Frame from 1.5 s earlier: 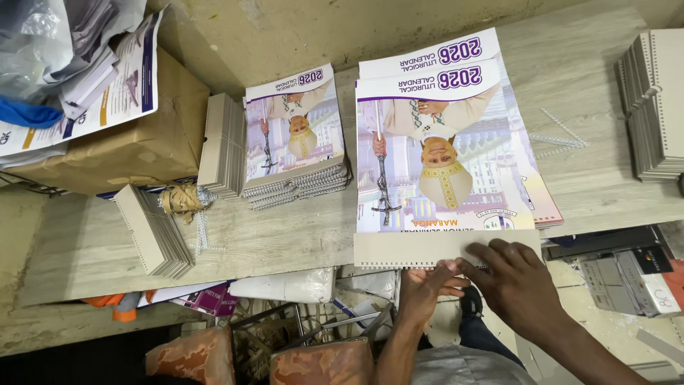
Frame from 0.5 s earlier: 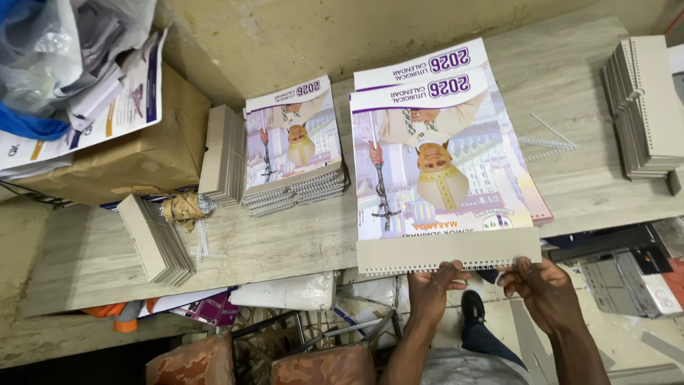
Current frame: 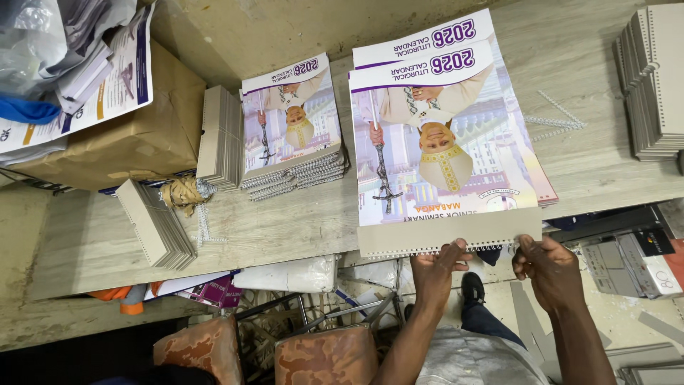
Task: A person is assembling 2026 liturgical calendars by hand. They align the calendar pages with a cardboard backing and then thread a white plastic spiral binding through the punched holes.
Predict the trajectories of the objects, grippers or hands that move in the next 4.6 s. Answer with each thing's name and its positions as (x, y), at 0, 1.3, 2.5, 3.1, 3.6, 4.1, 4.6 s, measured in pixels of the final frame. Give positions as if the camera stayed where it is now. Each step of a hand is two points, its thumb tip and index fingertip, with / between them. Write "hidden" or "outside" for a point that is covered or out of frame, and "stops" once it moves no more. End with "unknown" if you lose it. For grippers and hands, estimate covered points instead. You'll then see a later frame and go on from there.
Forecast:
2026 calendar with cardboard strip and spiral binding: (440, 155) (278, 121) (288, 123) stops
2026 calendar page set: (423, 38) (423, 38) (443, 120) (443, 115) (454, 131) (451, 162) (460, 232)
left hand: (463, 248)/(469, 256) (242, 178)/(239, 180) (427, 222)/(414, 224) (412, 220)/(419, 216) (434, 224)/(430, 215) (398, 271)/(407, 272) (387, 280)/(383, 284)
right hand: (524, 245)/(518, 249) (302, 175)/(305, 167) (420, 299)/(409, 299) (442, 262)/(434, 236) (496, 229)/(449, 224) (473, 258)/(497, 277) (565, 298)/(539, 290)

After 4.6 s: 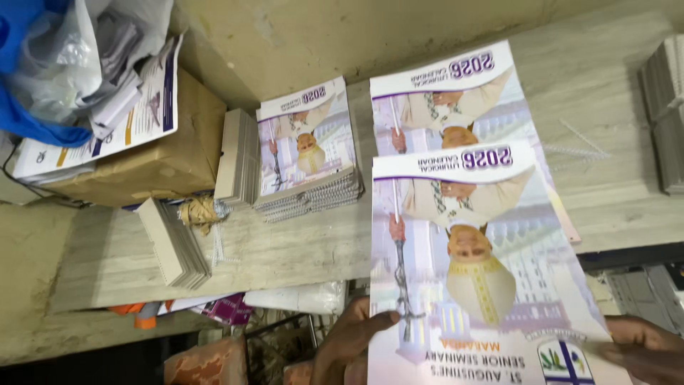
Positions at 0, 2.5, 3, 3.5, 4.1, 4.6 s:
2026 calendar page set: (476, 267) (466, 195) (457, 193) stops
punched grey cardboard strip: hidden hidden hidden (530, 271) (501, 278) (501, 282)
left hand: (400, 317)/(396, 320) (404, 301)/(415, 305) (407, 307)/(408, 322) (388, 304)/(401, 320) (389, 309)/(397, 321) (390, 310)/(390, 329)

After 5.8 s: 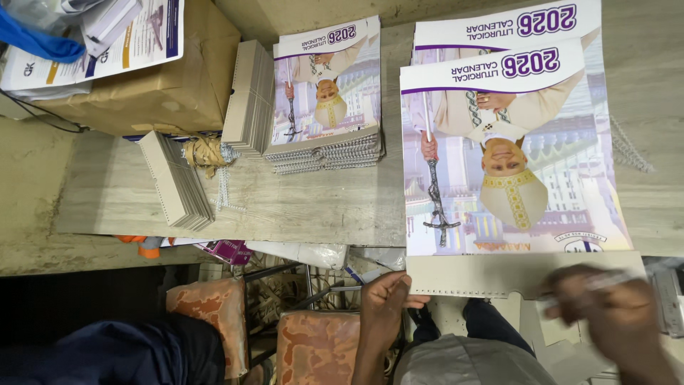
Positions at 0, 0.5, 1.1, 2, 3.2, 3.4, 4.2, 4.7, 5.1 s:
2026 calendar page set: (508, 166) (505, 181) (501, 188) (497, 185) (491, 167) (498, 170) (495, 174) (493, 171) (487, 168)
punched grey cardboard strip: (518, 275) (522, 280) (520, 284) (512, 283) (493, 273) (500, 275) (499, 272) (498, 267) (486, 264)
white spiral binding: (588, 289) (466, 314) (453, 310) (450, 300) (436, 289) (442, 292) (439, 290) (438, 283) (426, 278)
white spiral binding: hidden hidden hidden hidden (597, 86) (604, 57) (544, 295) (553, 292) (543, 288)
left hand: (409, 281)/(419, 279) (409, 289)/(416, 276) (421, 311)/(426, 290) (416, 300)/(418, 294) (432, 284)/(428, 311) (434, 279)/(430, 310) (490, 290)/(503, 299) (511, 294)/(504, 302) (513, 292)/(515, 302)
right hand: (574, 297)/(558, 285) (436, 314)/(436, 338) (425, 305)/(436, 312) (488, 303)/(484, 308) (601, 80)/(614, 96) (608, 61)/(608, 56) (551, 314)/(526, 299) (545, 301)/(528, 306) (564, 289)/(562, 294)

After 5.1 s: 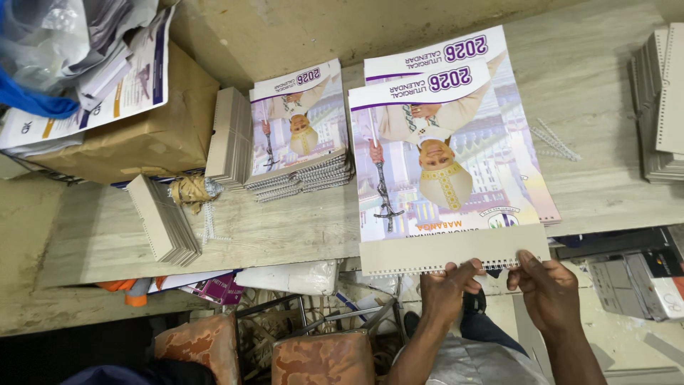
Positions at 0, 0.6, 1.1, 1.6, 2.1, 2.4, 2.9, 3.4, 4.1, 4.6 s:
2026 calendar page set: (440, 166) (442, 164) (346, 143) (297, 121) stops
punched grey cardboard strip: (454, 250) (458, 247) (348, 235) (288, 159) (293, 166) stops
white spiral binding: (404, 272) (410, 268) (292, 258) (254, 174) hidden hidden hidden hidden hidden hidden
white spiral binding: (504, 263) (503, 261) (375, 252) (297, 165) hidden hidden hidden hidden hidden hidden
2026 calendar page set: (436, 53) (436, 53) (436, 53) (436, 53) (436, 53) (453, 135) (453, 131) stops
left hand: (478, 269)/(482, 278) (459, 264)/(462, 273) (274, 250)/(272, 262) (245, 166)/(248, 177) (428, 243)/(429, 212) (431, 236)/(426, 224) (430, 232)/(424, 229) (424, 234)/(416, 235) (423, 232)/(421, 217) (421, 230)/(424, 221)
right hand: (524, 263)/(523, 268) (522, 260)/(519, 277) (390, 244)/(388, 238) (308, 156)/(320, 151) (352, 261)/(362, 256) (399, 296)/(391, 298) (420, 304)/(410, 302) (459, 293)/(446, 288) (454, 230)/(455, 230) (449, 231)/(450, 238)

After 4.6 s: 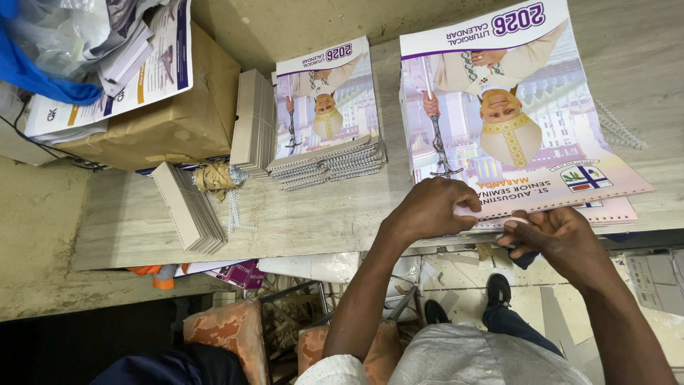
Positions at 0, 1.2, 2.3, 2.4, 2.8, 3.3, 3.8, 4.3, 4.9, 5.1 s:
2026 calendar page set: (504, 115) (520, 131) (499, 167) (496, 171) (498, 170) (501, 162) (502, 167) (496, 165) (486, 176) (486, 173)
punched grey cardboard strip: hidden hidden hidden hidden (537, 252) (541, 257) (536, 262) (524, 262) (518, 272) (517, 267)
white spiral binding: hidden hidden hidden hidden hidden hidden hidden (605, 92) (649, 69) (665, 60)
left hand: (475, 229)/(477, 219) (443, 262)/(452, 286) (438, 271)/(446, 269) (439, 272)/(446, 272) (438, 277)/(433, 297) (423, 281)/(427, 299) (426, 283)/(430, 276) (422, 280)/(430, 283) (418, 284)/(423, 286) (418, 282)/(423, 283)
right hand: (507, 231)/(506, 238) (539, 214)/(538, 256) unknown

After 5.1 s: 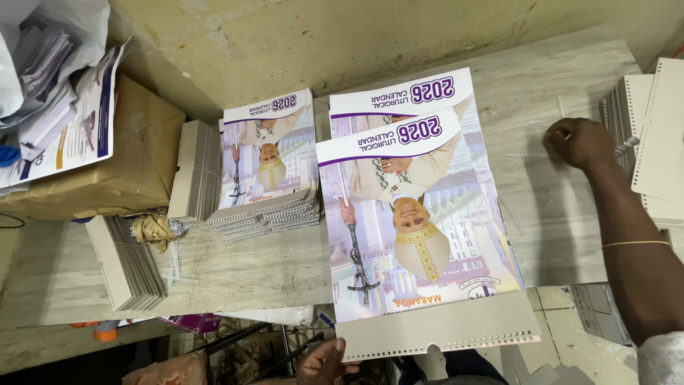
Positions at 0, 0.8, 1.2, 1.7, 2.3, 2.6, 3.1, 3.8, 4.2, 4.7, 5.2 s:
2026 calendar page set: (415, 227) (416, 230) (411, 236) (406, 238) (407, 235) (399, 239) (401, 237) (409, 228) stops
punched grey cardboard strip: (436, 326) (448, 327) (443, 328) (435, 332) (436, 326) (431, 330) (431, 331) (424, 324) (419, 327) (424, 325) (422, 320)
white spiral binding: (558, 133) (423, 368) (382, 379) (390, 354) (388, 346) (384, 349) (382, 349) (373, 347) (366, 348) (375, 347) (376, 340)
white spiral binding: hidden hidden hidden hidden hidden hidden hidden hidden (579, 249) (488, 379) (468, 338)
left hand: (342, 344)/(350, 343) (349, 344)/(356, 344) (349, 347)/(358, 343) (358, 359)/(359, 342) (353, 350)/(353, 343) (348, 350)/(347, 345) (285, 267)/(277, 263) (382, 337)/(405, 360) (380, 341)/(387, 366) (420, 342)/(437, 354) (434, 348)/(439, 351)
right hand: (546, 133)/(543, 131) (399, 375)/outside (362, 374)/(361, 370) (382, 370)/outside (424, 339)/(418, 347) (414, 340)/(414, 344) (410, 340)/(421, 384) (535, 245)/(547, 268) (560, 263)/(554, 270) (441, 366)/(439, 368) (437, 346)/(476, 360)

